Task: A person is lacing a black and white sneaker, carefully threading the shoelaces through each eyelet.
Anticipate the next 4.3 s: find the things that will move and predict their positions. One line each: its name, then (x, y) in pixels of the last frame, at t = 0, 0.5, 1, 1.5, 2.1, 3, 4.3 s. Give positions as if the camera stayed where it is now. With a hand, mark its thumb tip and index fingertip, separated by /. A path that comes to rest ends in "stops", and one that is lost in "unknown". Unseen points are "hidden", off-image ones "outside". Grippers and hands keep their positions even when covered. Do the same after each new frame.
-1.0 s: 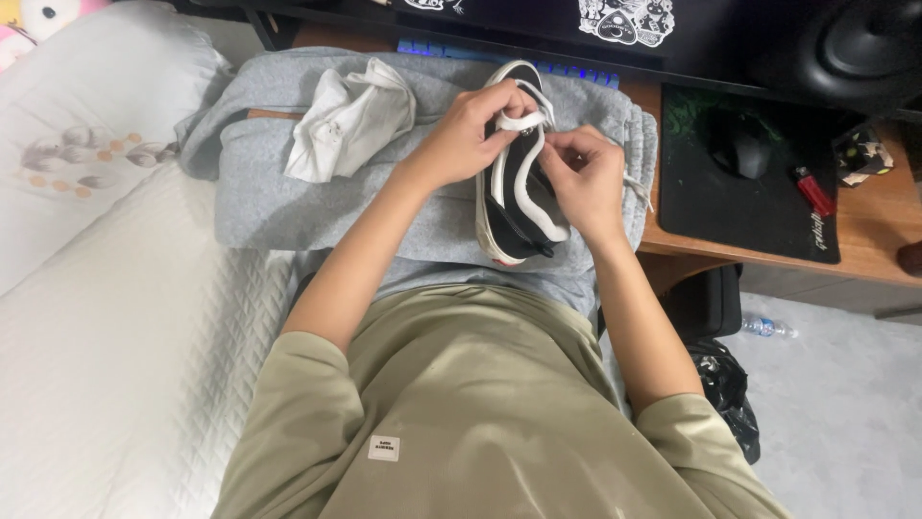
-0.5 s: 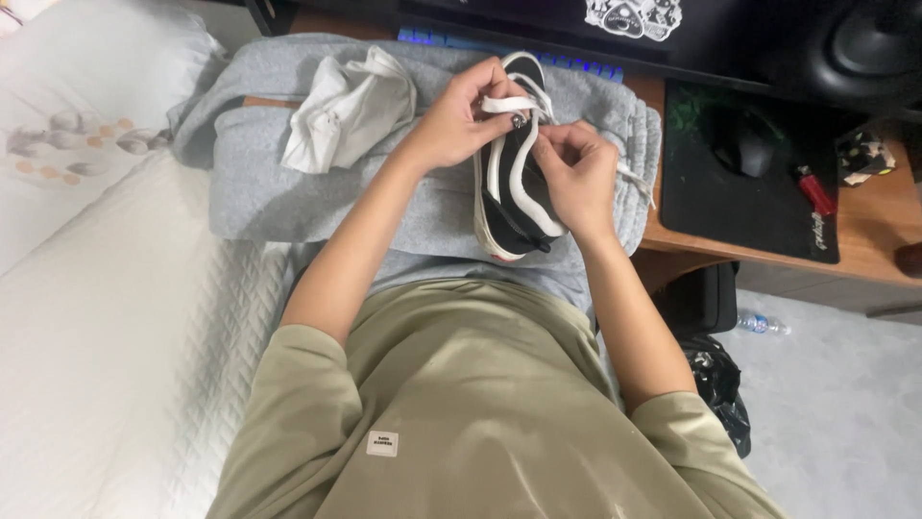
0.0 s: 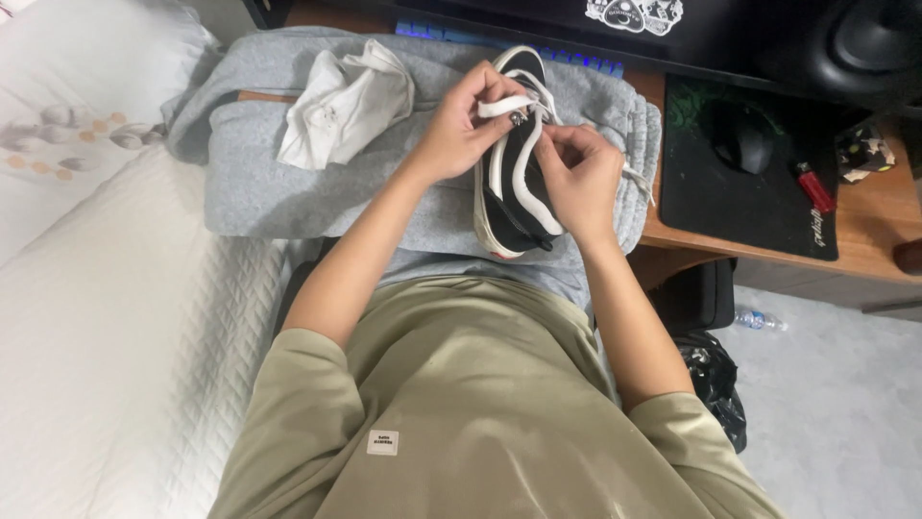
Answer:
black and white sneaker: (514, 156) (509, 154) (508, 154) (509, 154) (493, 158) (489, 157) (497, 157)
white shoelace: (520, 104) (513, 104) (505, 96) (506, 97) (471, 107) (462, 109) (504, 134)
left hand: (514, 115)/(487, 108) (502, 118)/(475, 103) (499, 114)/(472, 91) (501, 115)/(469, 96) (457, 130)/(445, 113) (445, 122)/(421, 118) (466, 135)/(425, 101)
right hand: (538, 133)/(538, 132) (526, 129)/(523, 127) (521, 127)/(518, 125) (521, 129)/(518, 126) (482, 139)/(482, 145) (475, 136)/(476, 137) (656, 180)/(653, 174)

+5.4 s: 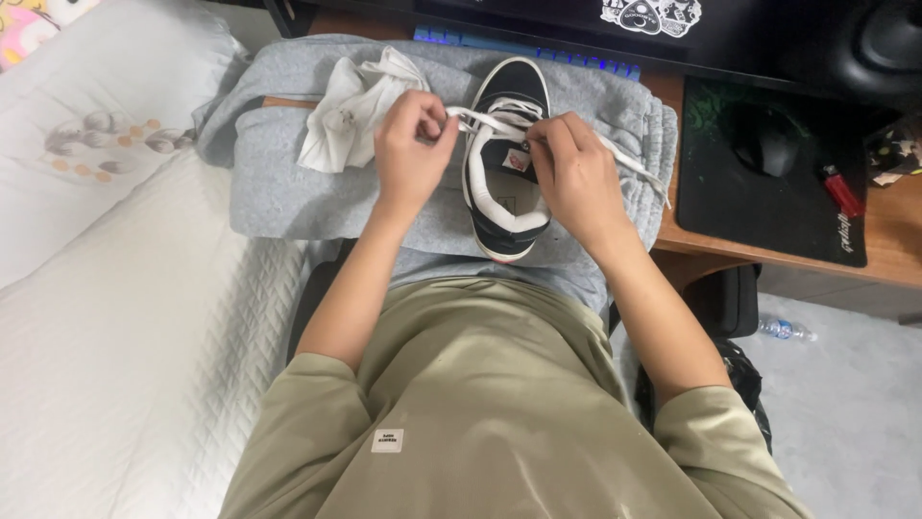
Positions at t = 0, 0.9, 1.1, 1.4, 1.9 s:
white shoelace: (503, 127) (502, 135) (502, 134) (508, 135) (523, 135)
left hand: (451, 115)/(440, 126) (465, 145)/(455, 131) (469, 124)/(451, 123) (461, 141)/(462, 125) (477, 161)/(469, 116)
right hand: (539, 141)/(536, 137) (539, 158)/(543, 152) (545, 157)/(547, 155) (549, 144)/(564, 143) (611, 153)/(600, 149)

